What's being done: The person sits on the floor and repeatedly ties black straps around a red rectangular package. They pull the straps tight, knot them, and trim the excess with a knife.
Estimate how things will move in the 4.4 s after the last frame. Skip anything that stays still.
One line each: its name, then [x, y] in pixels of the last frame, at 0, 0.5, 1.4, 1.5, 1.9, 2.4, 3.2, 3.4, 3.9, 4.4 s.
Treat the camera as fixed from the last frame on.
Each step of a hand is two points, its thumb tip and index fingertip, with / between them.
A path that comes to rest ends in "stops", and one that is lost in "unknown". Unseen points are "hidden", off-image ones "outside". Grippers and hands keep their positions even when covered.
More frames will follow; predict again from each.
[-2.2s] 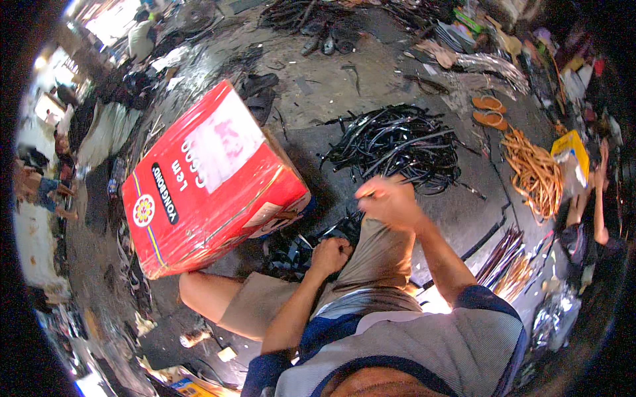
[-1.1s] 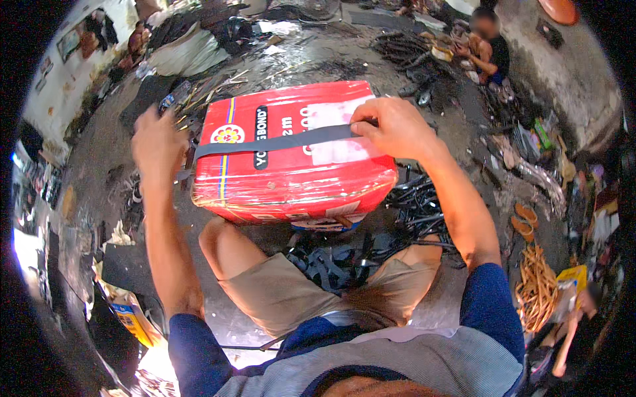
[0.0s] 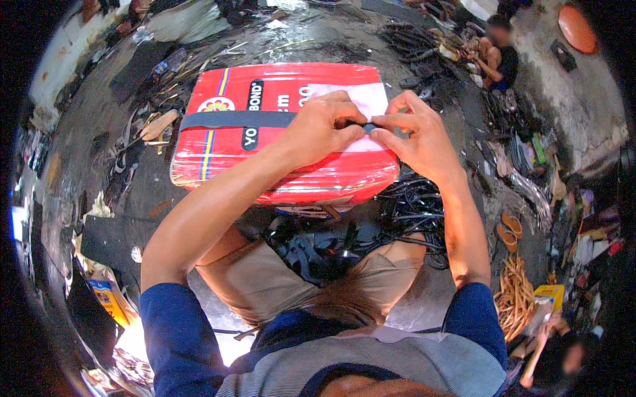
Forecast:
black strap: [273, 119] [276, 121] [291, 128] [289, 128] [275, 139] [358, 141] [366, 160] [374, 165] [407, 220] hidden
left hand: [361, 131]/[362, 122] [361, 125]/[357, 122] [380, 123]/[378, 120] [379, 122]/[377, 119] [371, 123]/[375, 120] [371, 121]/[374, 120] [368, 128]/[379, 121] [373, 129]/[389, 124] [354, 251]/[353, 231] [359, 264]/[360, 250]
right hand: [379, 134]/[380, 123] [379, 126]/[379, 121] [405, 97]/[393, 115] [391, 84]/[392, 99] [371, 145]/[372, 150] [357, 191]/[359, 196] [373, 200]/[375, 202] [383, 204]/[385, 204] [457, 191]/[451, 192] [346, 253]/[345, 244]

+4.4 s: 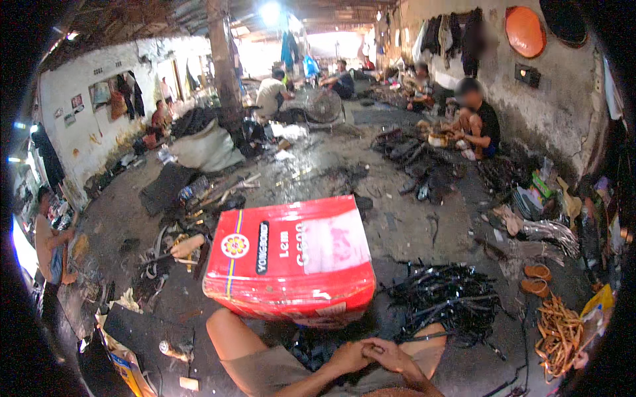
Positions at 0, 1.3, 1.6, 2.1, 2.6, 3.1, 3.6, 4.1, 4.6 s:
black strap: hidden [280, 281] [287, 270] [270, 274] [270, 271] [268, 271] [273, 266] [283, 264] [281, 268]
left hand: [377, 361]/[378, 349] [191, 297]/[197, 295] [260, 233]/[249, 207] [326, 254]/[331, 244] [343, 258]/[342, 249] [341, 256]/[340, 250] [338, 250]/[336, 248] [358, 243]/[354, 243] [356, 243]/[356, 241]
right hand: [363, 354]/[362, 347] [365, 260]/[369, 263] [347, 244]/[352, 237] [345, 252]/[346, 239] [353, 255]/[354, 246] [357, 255]/[355, 245] [353, 242]/[363, 237] [373, 240]/[378, 246] [369, 236]/[369, 241]

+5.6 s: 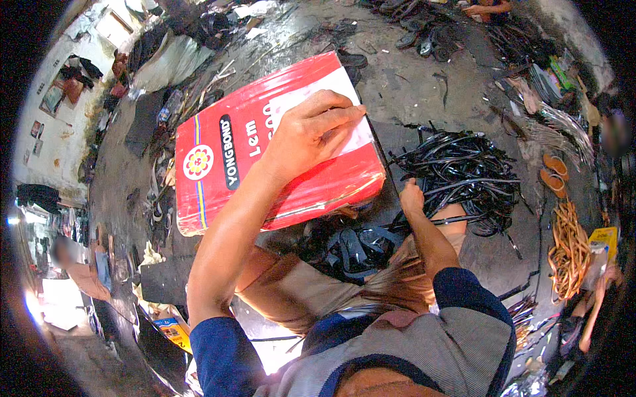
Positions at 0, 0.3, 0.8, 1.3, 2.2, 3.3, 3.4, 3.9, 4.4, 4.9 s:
black strap: [383, 154] [396, 181] hidden hidden hidden hidden hidden hidden hidden hidden
black strap: hidden hidden hidden [373, 249] [259, 146] [248, 147] [251, 146] [257, 143] [262, 147] [298, 138]
left hand: [349, 125]/[363, 112] [351, 160]/[369, 145] [374, 256]/[371, 238] [360, 247]/[355, 247] [216, 119]/[200, 99] [334, 122]/[328, 119] [333, 121]/[331, 119] [353, 109]/[349, 108] [358, 110]/[356, 106] [353, 110]/[354, 106]
right hand: [407, 185]/[412, 183] [402, 188]/[407, 188] [494, 168]/[492, 171] [384, 258]/[382, 246] [341, 107]/[343, 93] [352, 117]/[353, 107] [353, 113]/[354, 110] [358, 100]/[368, 106] [357, 67]/[368, 84] [383, 138]/[385, 141]

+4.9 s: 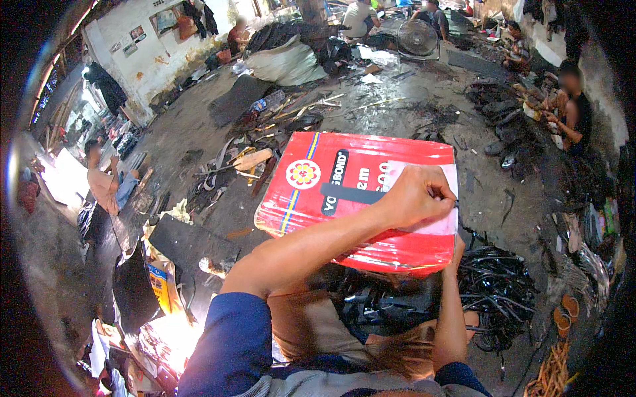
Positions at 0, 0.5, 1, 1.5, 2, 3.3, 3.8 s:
black strap: [383, 198] [452, 209] [445, 236] [447, 299] hidden hidden hidden
black strap: hidden hidden hidden hidden [411, 310] [399, 308] [391, 334]
left hand: [449, 202]/[450, 199] [449, 201]/[453, 197] [438, 206]/[444, 202] [418, 323]/[435, 313] [377, 328]/[377, 325] [369, 319]/[378, 301] [397, 330]/[388, 319]
right hand: [444, 231]/[444, 234] [434, 261]/[435, 265] [441, 272]/[444, 271] [467, 275]/[473, 274] [443, 304]/[445, 302] [417, 316]/[426, 307] [403, 327]/[406, 314]

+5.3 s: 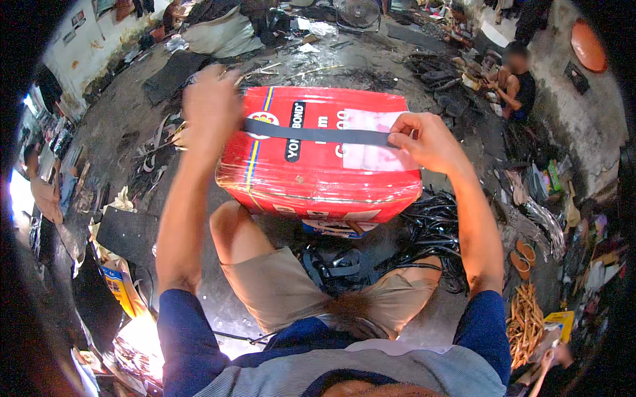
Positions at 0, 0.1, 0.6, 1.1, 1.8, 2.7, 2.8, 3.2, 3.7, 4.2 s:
black strap: [313, 135] [289, 127] [316, 132] [314, 131] [315, 130] [324, 131] [322, 133] [308, 143] [388, 167] [394, 185]
left hand: [238, 105]/[238, 83] [366, 117]/[362, 90] [392, 141]/[391, 133] [391, 145]/[390, 135] [387, 138]/[385, 136] [408, 135]/[405, 134] [404, 136]/[403, 134] [400, 139]/[403, 137] [403, 138]/[407, 134] [402, 144]/[414, 139]
right hand: [392, 142]/[396, 138] [391, 134]/[397, 126] [405, 140]/[408, 134] [408, 148]/[410, 139] [399, 139]/[399, 132] [414, 101]/[418, 119] [411, 109]/[412, 119] [390, 172]/[390, 176] [383, 221]/[386, 222] [398, 225]/[402, 225]

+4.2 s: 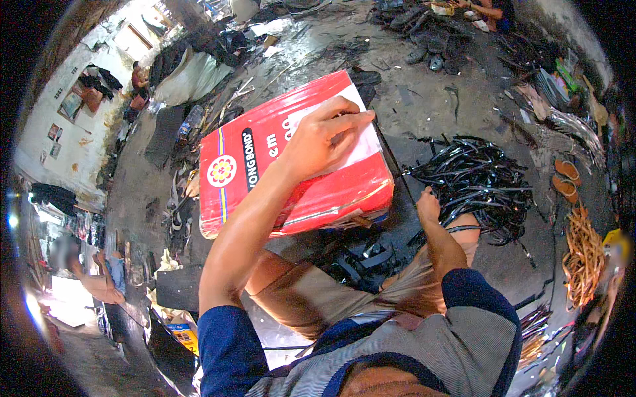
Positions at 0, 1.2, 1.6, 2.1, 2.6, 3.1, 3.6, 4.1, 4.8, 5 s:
black strap: hidden [394, 241] [372, 240] [311, 200] [363, 239] [276, 191] [260, 160] [272, 158] stops
left hand: [359, 130]/[370, 118] [391, 244]/[391, 238] [387, 232]/[377, 215] [303, 281]/[301, 266] [395, 299]/[377, 231] [224, 260]/[224, 264] [328, 128]/[317, 104] [349, 132]/[346, 123] [345, 122]/[343, 120] [345, 123]/[342, 119]
right hand: [424, 193]/[429, 190] [393, 256]/[390, 233] [389, 226]/[389, 217] [396, 35]/[379, 53] [402, 218]/[361, 148] [367, 104]/[363, 94] [346, 119]/[346, 107] [361, 127]/[361, 118] [358, 114]/[360, 108] [358, 107]/[367, 106]

